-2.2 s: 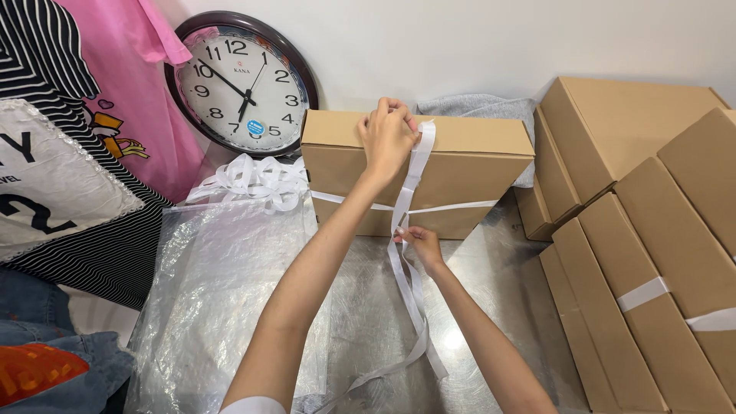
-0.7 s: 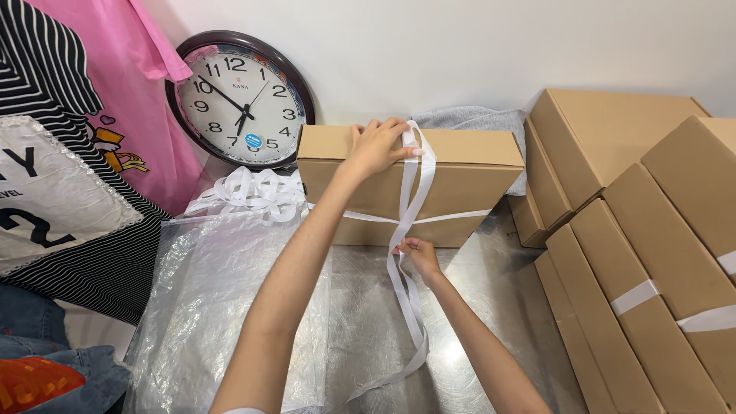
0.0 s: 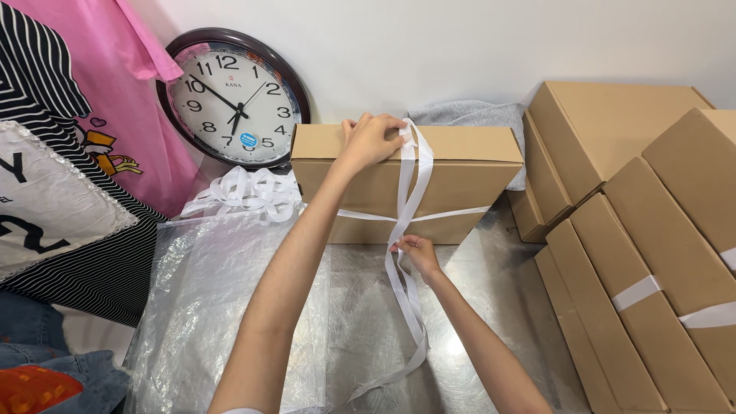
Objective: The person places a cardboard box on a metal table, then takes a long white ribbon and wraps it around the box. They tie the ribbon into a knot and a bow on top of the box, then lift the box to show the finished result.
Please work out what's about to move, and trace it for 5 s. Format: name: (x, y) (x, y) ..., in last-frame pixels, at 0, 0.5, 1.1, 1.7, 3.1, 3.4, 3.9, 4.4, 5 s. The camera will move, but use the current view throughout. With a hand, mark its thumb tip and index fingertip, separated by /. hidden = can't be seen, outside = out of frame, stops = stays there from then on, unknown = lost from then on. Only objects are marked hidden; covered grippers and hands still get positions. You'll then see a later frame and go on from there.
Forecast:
brown cardboard box: (406, 182) (407, 184) (406, 186) (394, 181) (368, 171) (366, 171) (359, 167) (344, 165) (348, 169)
long white ribbon: (403, 222) (404, 224) (403, 226) (398, 225) (371, 216) (367, 218) (365, 215) (356, 215) (358, 218)
left hand: (402, 141)/(405, 129) (414, 181)/(407, 133) (410, 191)/(404, 135) (394, 180)/(390, 125) (355, 169)/(349, 118) (352, 171)/(345, 118) (342, 171)/(334, 116) (320, 188)/(311, 124) (324, 187)/(321, 126)
right hand: (394, 239)/(392, 241) (392, 241)/(393, 241) (395, 243)/(393, 244) (403, 244)/(401, 245) (400, 241)/(400, 238) (404, 239)/(411, 250) (403, 242)/(418, 250) (404, 243)/(405, 239) (415, 249)/(415, 250)

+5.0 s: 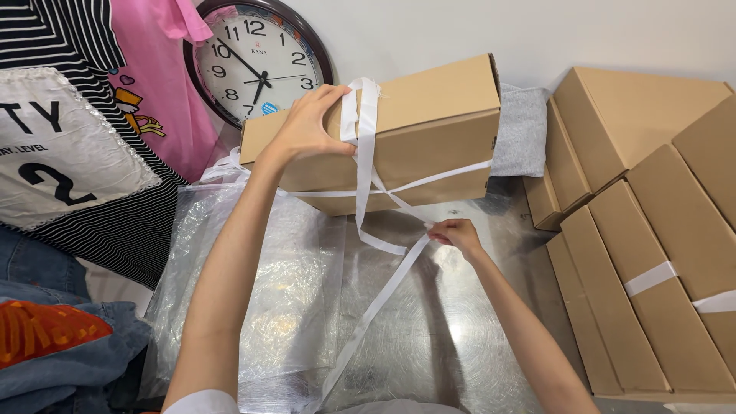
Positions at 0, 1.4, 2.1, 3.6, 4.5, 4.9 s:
brown cardboard box: (377, 138) (369, 248) (382, 254) (416, 239) stops
long white ribbon: (379, 192) (315, 241) (362, 256) (422, 228) (425, 236) (423, 228)
left hand: (353, 155)/(352, 93) (306, 284)/(305, 212) (351, 299)/(354, 236) (410, 316)/(425, 290) (433, 240)/(429, 225) (427, 229)/(435, 225)
right hand: (431, 228)/(431, 230) (456, 189)/(453, 182) (437, 145)/(436, 138) (421, 216)/(434, 207) (437, 200)/(436, 197) (429, 212)/(428, 211)

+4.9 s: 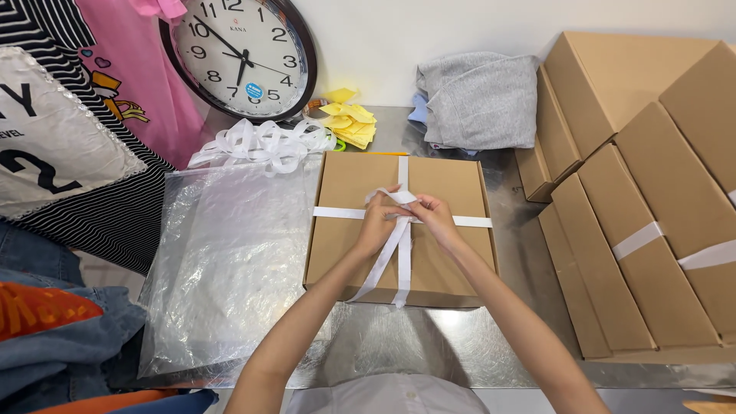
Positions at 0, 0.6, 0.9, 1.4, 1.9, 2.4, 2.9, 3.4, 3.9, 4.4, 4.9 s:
long white ribbon: (403, 216) (403, 218) (403, 218) (400, 227) (398, 235) (396, 223) (390, 214) (390, 217) (389, 213) (394, 199) (399, 204)
left hand: (406, 217)/(413, 213) (403, 219)/(410, 214) (402, 222)/(408, 217) (392, 222)/(404, 218) (387, 224)/(398, 217) (393, 224)/(394, 217) (391, 219)/(388, 208) (395, 223)/(394, 213) (392, 214)/(390, 207) (395, 208)/(399, 200) (402, 206)/(406, 211)
right hand: (409, 200)/(408, 198) (422, 193)/(417, 198) (422, 204)/(451, 193) (381, 260)/(399, 252) (388, 285)/(386, 289) (452, 195)/(456, 193) (390, 223)/(394, 210) (387, 221)/(383, 210) (410, 191)/(415, 195) (405, 176)/(412, 176) (394, 166)/(382, 172)

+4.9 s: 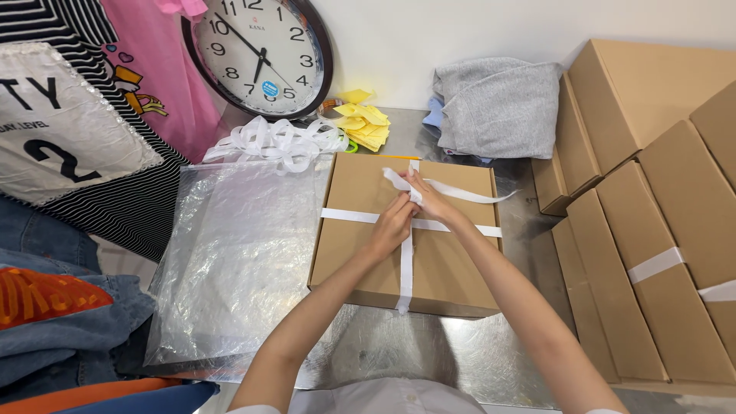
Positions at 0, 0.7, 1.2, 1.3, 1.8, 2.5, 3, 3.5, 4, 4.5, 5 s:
long white ribbon: (409, 207) (404, 218) (395, 219) (395, 221) (391, 219) (402, 219) (404, 226) stops
left hand: (412, 209)/(416, 214) (403, 207)/(400, 202) (395, 209)/(392, 204) (395, 210)/(393, 205) (386, 212)/(383, 206) (390, 215)/(392, 216) (399, 230)/(398, 230) (408, 229)/(398, 228) stops
right hand: (407, 168)/(394, 173) (412, 223)/(408, 216) (498, 209)/(505, 226) (475, 214)/(485, 213) (417, 220)/(420, 223) (440, 229)/(444, 232) (444, 232)/(451, 223) (448, 235)/(455, 227) (412, 237)/(421, 228) (426, 217)/(440, 230) (422, 229)/(428, 233)

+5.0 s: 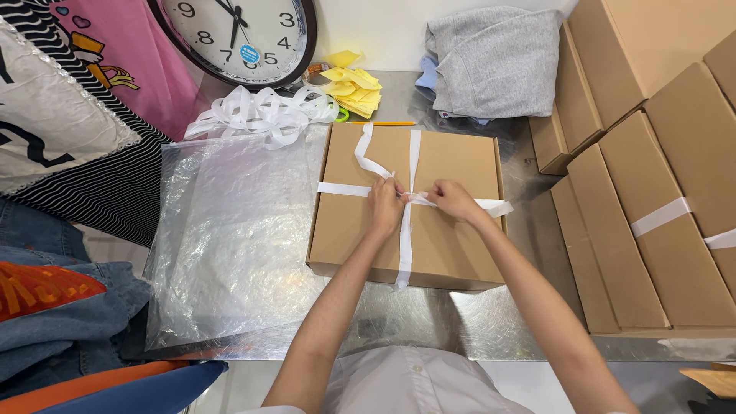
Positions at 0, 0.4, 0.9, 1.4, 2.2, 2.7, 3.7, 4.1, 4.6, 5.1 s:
left hand: (411, 197)/(400, 194) (400, 189)/(395, 191) (397, 189)/(392, 194) (394, 191)/(390, 188) (329, 188)/(322, 196) (328, 176)/(309, 164) (393, 208)/(385, 207) (393, 205)/(382, 198) (398, 203)/(388, 195) (388, 203)/(385, 201)
right hand: (425, 196)/(432, 200) (427, 201)/(428, 190) (432, 199)/(421, 181) (436, 209)/(406, 202) (434, 210)/(405, 203) (435, 208)/(405, 202) (432, 208)/(411, 211) (431, 209)/(407, 208) (430, 209)/(416, 216) (432, 212)/(405, 211)

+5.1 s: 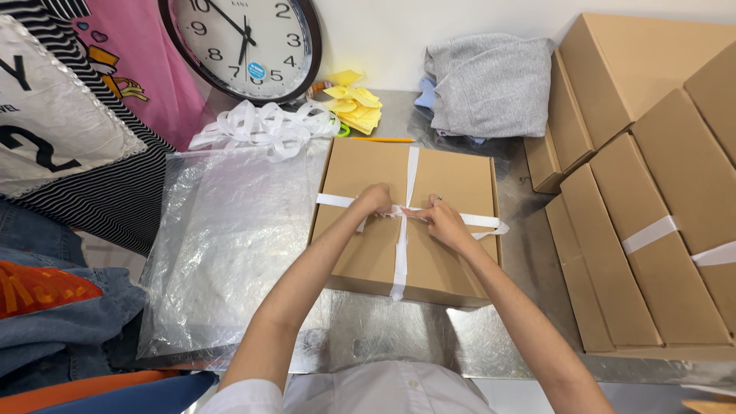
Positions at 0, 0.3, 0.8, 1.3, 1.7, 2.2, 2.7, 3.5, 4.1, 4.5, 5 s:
left hand: (390, 212)/(386, 210) (390, 209)/(386, 206) (388, 198)/(382, 195) (385, 200)/(384, 204) (390, 198)/(390, 203) (389, 195)/(392, 199) (389, 195)/(393, 199) (399, 201)/(397, 207) (403, 180)/(407, 170) (386, 184)/(384, 199) (395, 206)/(390, 213)
right hand: (432, 220)/(407, 218) (427, 215)/(410, 194) (425, 213)/(416, 198) (427, 209)/(413, 197) (429, 211)/(412, 203) (434, 211)/(411, 201) (433, 212)/(414, 211) stops

